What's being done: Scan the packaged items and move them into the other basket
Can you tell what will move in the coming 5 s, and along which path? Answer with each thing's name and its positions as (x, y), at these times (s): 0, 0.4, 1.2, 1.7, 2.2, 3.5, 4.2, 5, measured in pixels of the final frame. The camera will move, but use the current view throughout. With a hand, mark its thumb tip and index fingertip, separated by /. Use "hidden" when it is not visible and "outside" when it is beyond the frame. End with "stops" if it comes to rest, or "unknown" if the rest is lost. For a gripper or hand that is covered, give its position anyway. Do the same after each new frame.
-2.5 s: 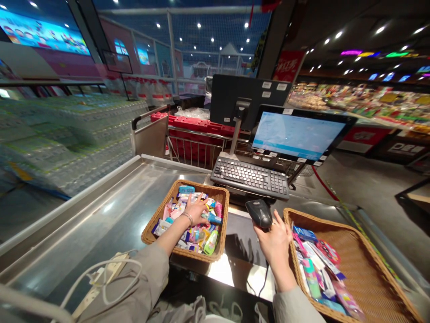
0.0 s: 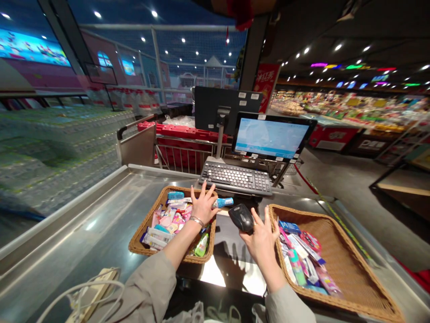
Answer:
black barcode scanner: (242, 218) (242, 217) (259, 222) (280, 231) (307, 241) (366, 273) (318, 238) (258, 214)
light blue tube pack: (224, 203) (225, 202) (239, 204) (257, 209) (275, 216) (316, 246) (310, 241) (304, 235)
left hand: (219, 210)/(220, 199) (220, 209)/(221, 199) (233, 210)/(234, 199) (252, 213)/(252, 202) (269, 222)/(271, 209) (307, 245)/(320, 234) (276, 221)/(282, 211) (219, 212)/(221, 201)
right hand: (244, 228)/(245, 227) (245, 228)/(245, 225) (262, 234)/(262, 226) (281, 242)/(285, 240) (308, 254)/(313, 250) (361, 279)/(374, 278) (313, 242)/(318, 243) (257, 220)/(260, 216)

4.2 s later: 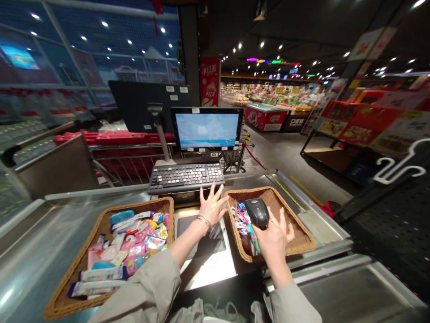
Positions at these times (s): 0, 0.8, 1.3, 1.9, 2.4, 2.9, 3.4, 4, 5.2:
black barcode scanner: (257, 213) (209, 208) (196, 211) stops
dark blue and red packet: hidden hidden hidden hidden hidden (149, 230) (151, 229) (154, 227) (160, 211)
left hand: (227, 209)/(230, 198) (173, 220)/(173, 208) (152, 231)/(152, 221) (155, 249)/(150, 237) (154, 249)/(149, 241) (148, 228)/(140, 231) (147, 237)/(149, 231) (148, 243)/(151, 227) (156, 217)/(156, 212)
right hand: (254, 218)/(259, 216) (208, 216)/(212, 210) (196, 219)/(200, 212) (195, 221)/(198, 213) (195, 221)/(199, 212) (194, 221)/(199, 212) (195, 221)/(199, 212) (194, 221)/(198, 214) (198, 222)/(201, 219)

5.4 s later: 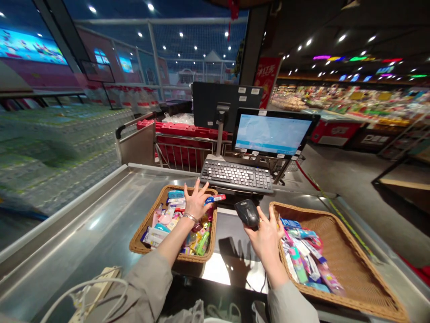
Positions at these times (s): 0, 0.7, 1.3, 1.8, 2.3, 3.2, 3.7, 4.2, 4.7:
black barcode scanner: (247, 214) (248, 217) (247, 218) (248, 219) (255, 220) (288, 230) (307, 237) (333, 247) (354, 259)
dark blue and red packet: (215, 198) (225, 199) (227, 198) (228, 198) (233, 199) (257, 208) (271, 216) (285, 223) (297, 237)
left hand: (211, 202)/(212, 198) (221, 203)/(222, 199) (224, 203)/(224, 198) (224, 202)/(226, 198) (230, 202)/(231, 198) (256, 211)/(260, 206) (269, 217)/(275, 212) (284, 223)/(291, 219) (299, 234)/(308, 232)
right hand: (249, 222)/(250, 219) (251, 227)/(250, 221) (252, 229)/(249, 223) (253, 231)/(250, 223) (258, 232)/(257, 225) (287, 237)/(289, 232) (301, 243)/(307, 239) (327, 251)/(332, 250) (347, 262)/(356, 262)

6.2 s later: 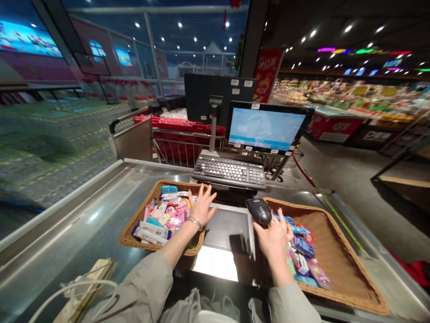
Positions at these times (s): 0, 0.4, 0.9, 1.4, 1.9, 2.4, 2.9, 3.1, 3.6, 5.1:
black barcode scanner: (259, 212) (247, 211) (239, 209) (232, 205) (230, 206) (230, 206) (225, 206) (223, 205) (223, 207) (232, 213)
flat pink packet: (177, 218) (177, 218) (177, 218) (177, 218) (177, 218) (177, 218) (189, 206) (190, 201) (195, 195) (215, 195)
left hand: (215, 207)/(217, 194) (193, 206)/(198, 196) (180, 206)/(188, 201) (179, 204)/(186, 205) (182, 205)/(189, 203) (185, 212)/(190, 202) (188, 212)/(189, 200) (189, 206)/(190, 194) (195, 200)/(198, 188) (212, 201)/(215, 188)
right hand: (256, 220)/(259, 216) (245, 218)/(248, 215) (236, 217)/(240, 211) (229, 213)/(233, 210) (227, 212)/(232, 210) (226, 213)/(231, 209) (222, 214)/(227, 208) (221, 213)/(225, 208) (223, 215)/(225, 209) (232, 221)/(232, 214)

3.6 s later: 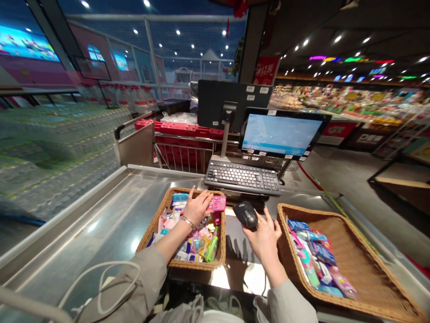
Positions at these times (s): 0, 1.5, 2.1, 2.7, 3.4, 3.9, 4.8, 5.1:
black barcode scanner: (246, 215) (257, 222) (260, 224) (265, 227) (269, 231) (280, 234) (317, 241) (326, 242)
flat pink packet: (216, 204) (241, 205) (245, 204) (249, 204) (251, 209) (261, 210) (295, 218) (305, 220)
left hand: (214, 208)/(216, 195) (232, 209)/(235, 196) (237, 208)/(239, 195) (239, 208)/(241, 195) (240, 211)/(243, 198) (248, 213)/(251, 199) (275, 218)/(281, 204) (284, 220)/(290, 207)
right hand: (247, 225)/(247, 218) (258, 231)/(257, 223) (262, 235)/(260, 227) (268, 239)/(265, 229) (270, 243)/(268, 235) (282, 245)/(280, 236) (316, 249)/(317, 243) (324, 251)/(326, 245)

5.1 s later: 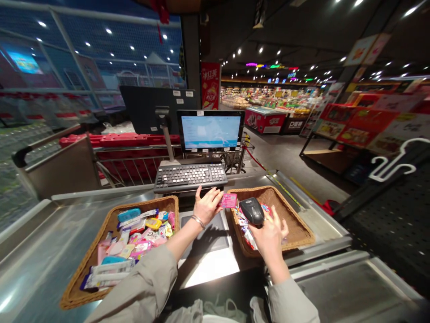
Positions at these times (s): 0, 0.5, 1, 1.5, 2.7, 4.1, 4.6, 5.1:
black barcode scanner: (252, 212) (264, 209) (273, 210) (263, 209) (209, 208) (198, 208) (197, 210) (190, 212)
flat pink packet: (228, 200) (242, 209) (252, 219) hidden (254, 228) stops
small pink tube pack: (171, 219) (171, 219) (171, 219) (171, 219) (171, 219) (171, 219) (166, 224) (159, 218)
left hand: (223, 206)/(225, 193) (236, 211)/(241, 200) (248, 215)/(255, 209) (240, 211)/(245, 200) (158, 222)/(160, 209) (168, 223)/(173, 221) (162, 226)/(164, 222) (158, 223)/(157, 214)
right hand: (250, 220)/(253, 215) (263, 216)/(267, 213) (271, 217)/(276, 216) (262, 215)/(266, 214) (208, 215)/(213, 213) (199, 215)/(202, 214) (198, 217)/(201, 215) (193, 220)/(195, 216)

